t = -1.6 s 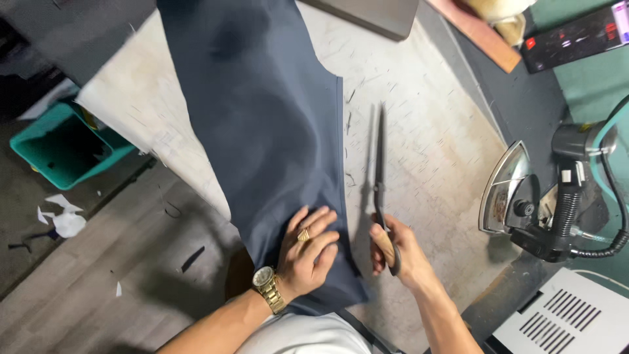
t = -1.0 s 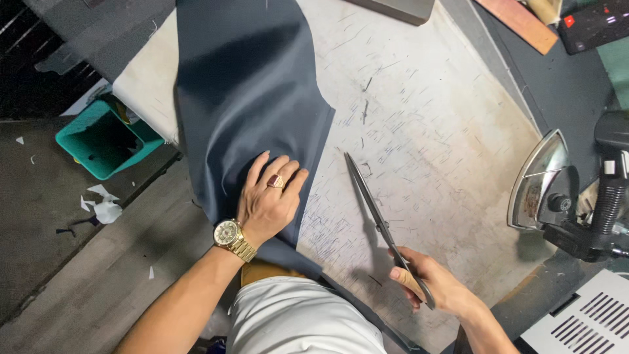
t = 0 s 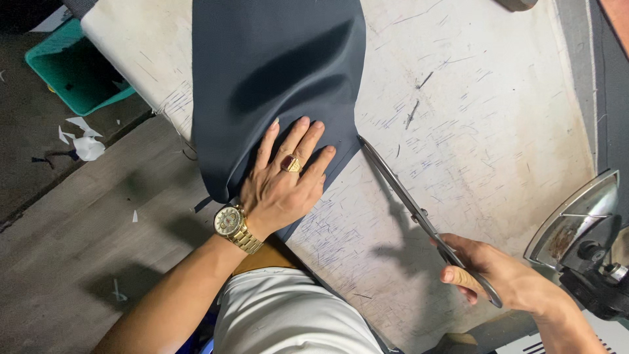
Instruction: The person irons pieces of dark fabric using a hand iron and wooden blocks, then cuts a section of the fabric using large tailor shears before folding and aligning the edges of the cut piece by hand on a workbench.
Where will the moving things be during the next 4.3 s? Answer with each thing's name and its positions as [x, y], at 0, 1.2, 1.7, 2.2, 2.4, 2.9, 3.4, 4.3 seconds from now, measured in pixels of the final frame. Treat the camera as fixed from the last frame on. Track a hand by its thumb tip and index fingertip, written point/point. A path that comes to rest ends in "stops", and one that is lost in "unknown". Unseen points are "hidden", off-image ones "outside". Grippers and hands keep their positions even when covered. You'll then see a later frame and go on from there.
large tailor shears: [421, 216] [404, 220] [402, 221] [397, 219] [394, 216] [385, 219] [381, 218] [367, 216]
right hand: [442, 275]/[449, 276] [403, 280]/[405, 257] [398, 278]/[409, 268] [400, 281]/[396, 254] [393, 278]/[394, 254] [373, 273]/[381, 257] [369, 274]/[378, 254] [349, 272]/[361, 253]

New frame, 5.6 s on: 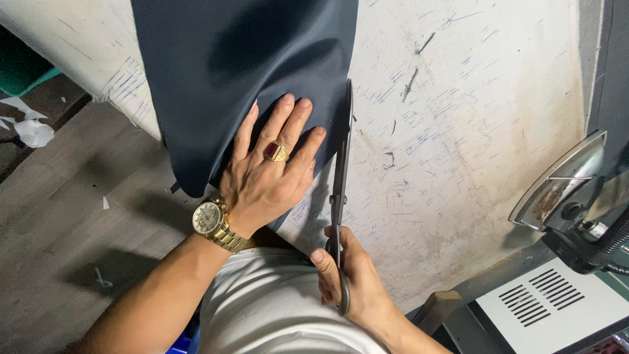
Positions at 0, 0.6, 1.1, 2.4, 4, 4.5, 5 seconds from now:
dark navy fabric piece: [248, 81] [247, 86] [335, 234] hidden hidden hidden hidden
large tailor shears: [338, 201] [505, 182] [508, 193] stops
red hand brush: hidden hidden hidden [507, 345] hidden hidden outside
left hand: [309, 152]/[321, 129] [320, 173]/[314, 148] outside [350, 243]/[404, 233] unknown
right hand: [313, 250]/[320, 242] [458, 210]/[470, 213] [325, 259]/[328, 260] outside unknown

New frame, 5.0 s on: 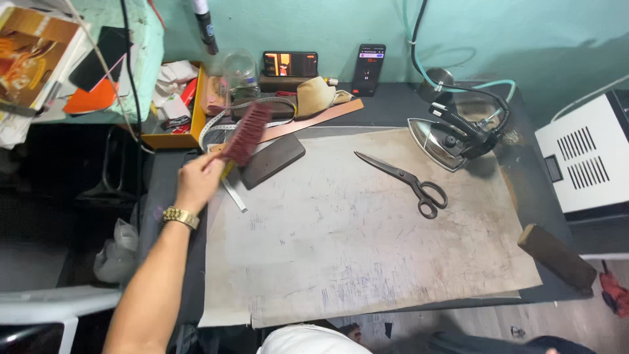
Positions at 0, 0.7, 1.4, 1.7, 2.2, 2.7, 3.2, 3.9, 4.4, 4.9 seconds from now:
dark navy fabric piece: hidden [348, 244] [346, 251] [328, 256] [329, 260] [329, 268] [373, 284] [374, 272] [388, 206] [366, 224]
large tailor shears: [405, 176] [405, 177] [452, 183] stops
red hand brush: [243, 140] [209, 152] stops
left hand: [226, 167]/[225, 156] [298, 246]/[284, 238] [270, 233]/[274, 237] [237, 280]/[231, 283] [313, 268]/[310, 249] [316, 267]/[308, 266] [375, 256]/[374, 239] [354, 243]/[354, 236] [284, 249]/[300, 235] [314, 268]/[309, 257]

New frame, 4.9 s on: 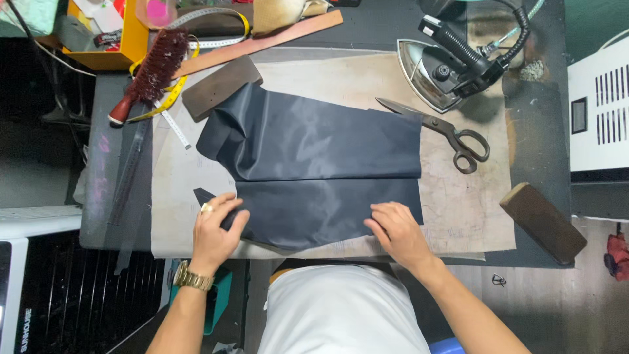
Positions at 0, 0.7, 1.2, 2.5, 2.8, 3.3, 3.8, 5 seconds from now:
dark navy fabric piece: [314, 167] [315, 170] [294, 215] [290, 173] [292, 167] [317, 162] stops
left hand: [246, 211]/[242, 200] [237, 223]/[235, 224] [145, 169]/[145, 162] [238, 192]/[231, 174] [336, 173]/[340, 156] [390, 186]/[388, 151] [390, 178]/[399, 162] [392, 176]/[403, 167]
right hand: [365, 224]/[370, 216] [384, 225]/[392, 216] [383, 179]/[380, 184] [369, 210]/[381, 198] [375, 206]/[385, 198] [405, 170]/[407, 158] [403, 169]/[403, 162] [406, 171]/[407, 165]

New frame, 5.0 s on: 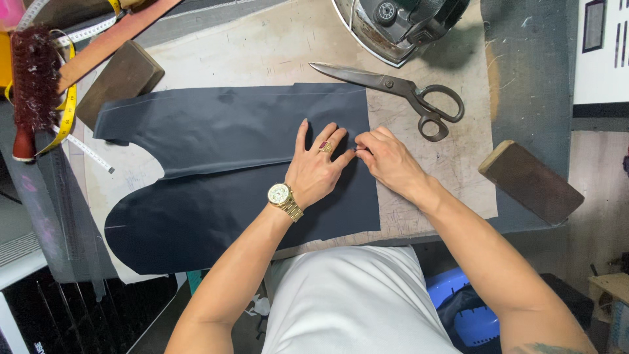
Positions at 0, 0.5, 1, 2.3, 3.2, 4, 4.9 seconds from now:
left hand: [341, 163]/[352, 152] [340, 165]/[352, 150] [342, 166]/[356, 149] [343, 166]/[357, 148] [342, 169]/[355, 151] [308, 174]/[310, 145] [307, 172]/[318, 156]
right hand: [358, 153]/[357, 147] [358, 155]/[359, 139] [356, 162]/[363, 133] [363, 147]/[371, 137] [372, 147]/[377, 143] [335, 152]/[343, 149] [344, 152]/[347, 153]

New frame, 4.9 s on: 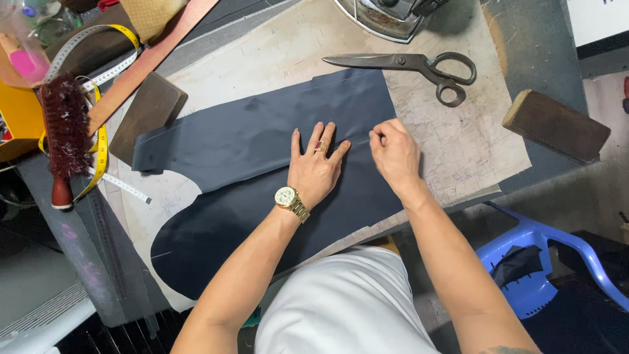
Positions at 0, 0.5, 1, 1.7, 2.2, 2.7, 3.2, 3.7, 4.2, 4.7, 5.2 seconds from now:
dark navy fabric piece: [273, 174] [274, 170] [271, 173] [267, 175] [267, 175] [266, 175] [268, 175] [265, 179] [263, 177] [265, 178] [259, 182]
left hand: [339, 161]/[347, 143] [317, 161]/[319, 141] [316, 167]/[318, 142] [313, 169]/[318, 151] [283, 175]/[275, 149] [282, 179]/[283, 162] [278, 179]/[280, 160] [251, 189]/[240, 160] [251, 190]/[253, 172] [231, 189]/[228, 167] [231, 195]/[220, 164]
right hand: [371, 134]/[373, 135] [347, 140]/[353, 141] [326, 148]/[331, 148] [373, 130]/[374, 132] [295, 158]/[300, 157] [295, 159]/[297, 159] [336, 141]/[339, 140] [264, 169]/[269, 168] [266, 168]/[271, 167] [277, 165]/[282, 165] [238, 176]/[245, 175]

